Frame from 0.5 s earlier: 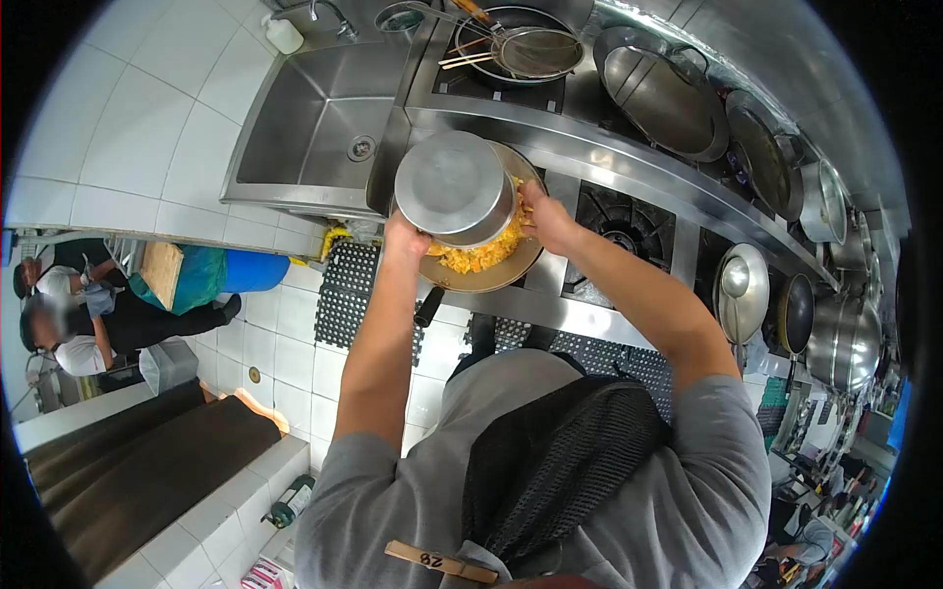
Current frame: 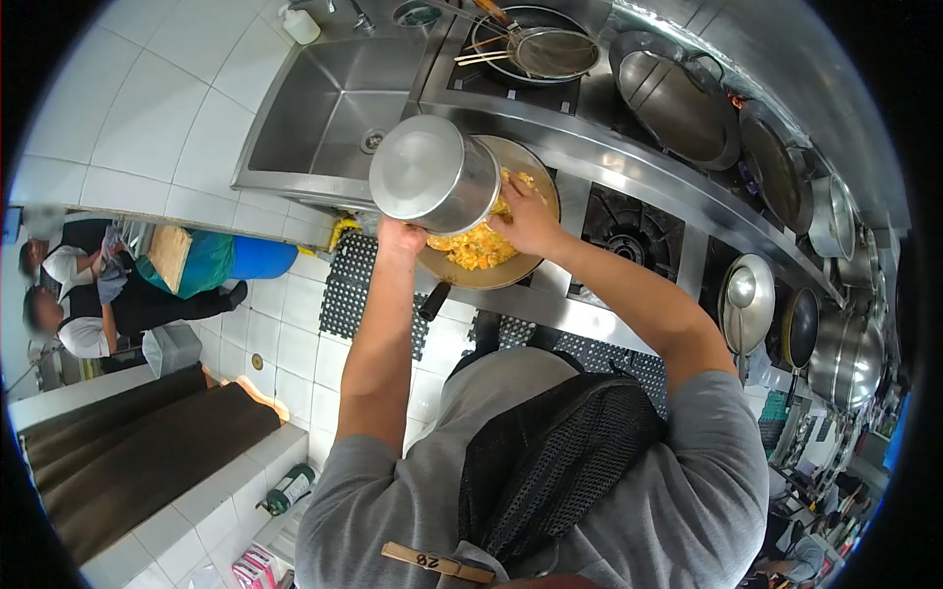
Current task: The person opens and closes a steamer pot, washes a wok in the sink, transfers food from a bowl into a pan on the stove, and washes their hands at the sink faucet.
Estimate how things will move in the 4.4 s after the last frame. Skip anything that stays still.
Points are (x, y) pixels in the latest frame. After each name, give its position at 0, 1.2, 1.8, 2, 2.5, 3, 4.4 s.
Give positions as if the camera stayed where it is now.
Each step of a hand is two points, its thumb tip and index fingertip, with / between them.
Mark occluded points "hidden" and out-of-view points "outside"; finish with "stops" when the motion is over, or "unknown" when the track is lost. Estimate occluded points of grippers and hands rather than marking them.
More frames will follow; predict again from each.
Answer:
deep steel bowl: (433, 175) (408, 171) (421, 168) (413, 165) (390, 249) (414, 338) outside
yellow food mixture: (483, 240) (481, 231) (484, 231) (506, 214) stops
left hand: (398, 186)/(409, 179) (384, 184)/(399, 172) (398, 180)/(408, 170) (387, 176)/(398, 164) (406, 182)/(409, 191) (459, 301)/(447, 297) (444, 581)/(452, 582)
right hand: (493, 216)/(503, 175) (482, 235)/(466, 206) (495, 234)/(485, 219) (504, 209)/(497, 195) (553, 192)/(541, 193) (594, 181)/(577, 176) (327, 526)/(334, 521)

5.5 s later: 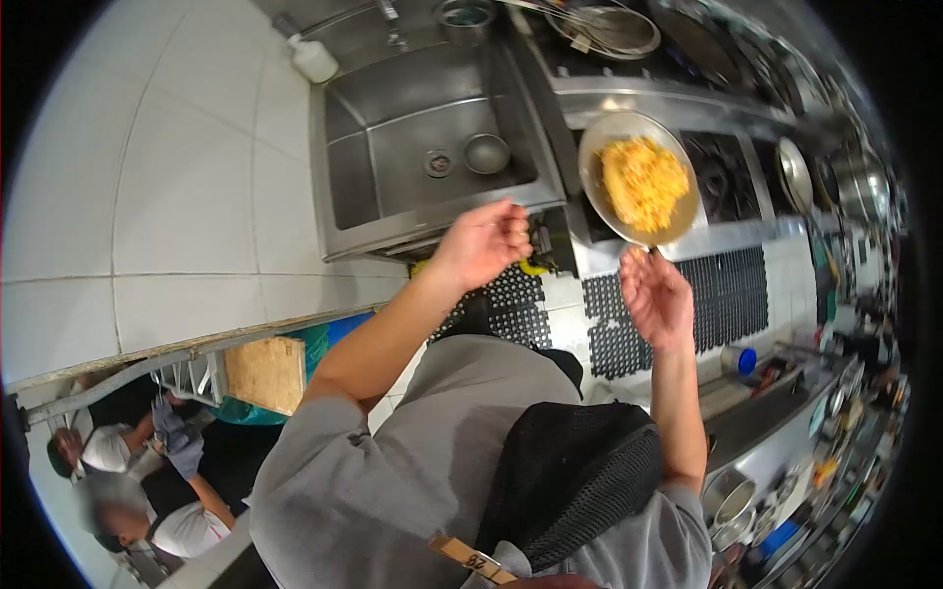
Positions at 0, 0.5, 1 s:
left hand: (505, 200)/(520, 218) (333, 177)/(346, 177) (312, 149)/(321, 145)
right hand: (662, 257)/(631, 251) (437, 74)/(429, 83) (387, 56)/(398, 59)

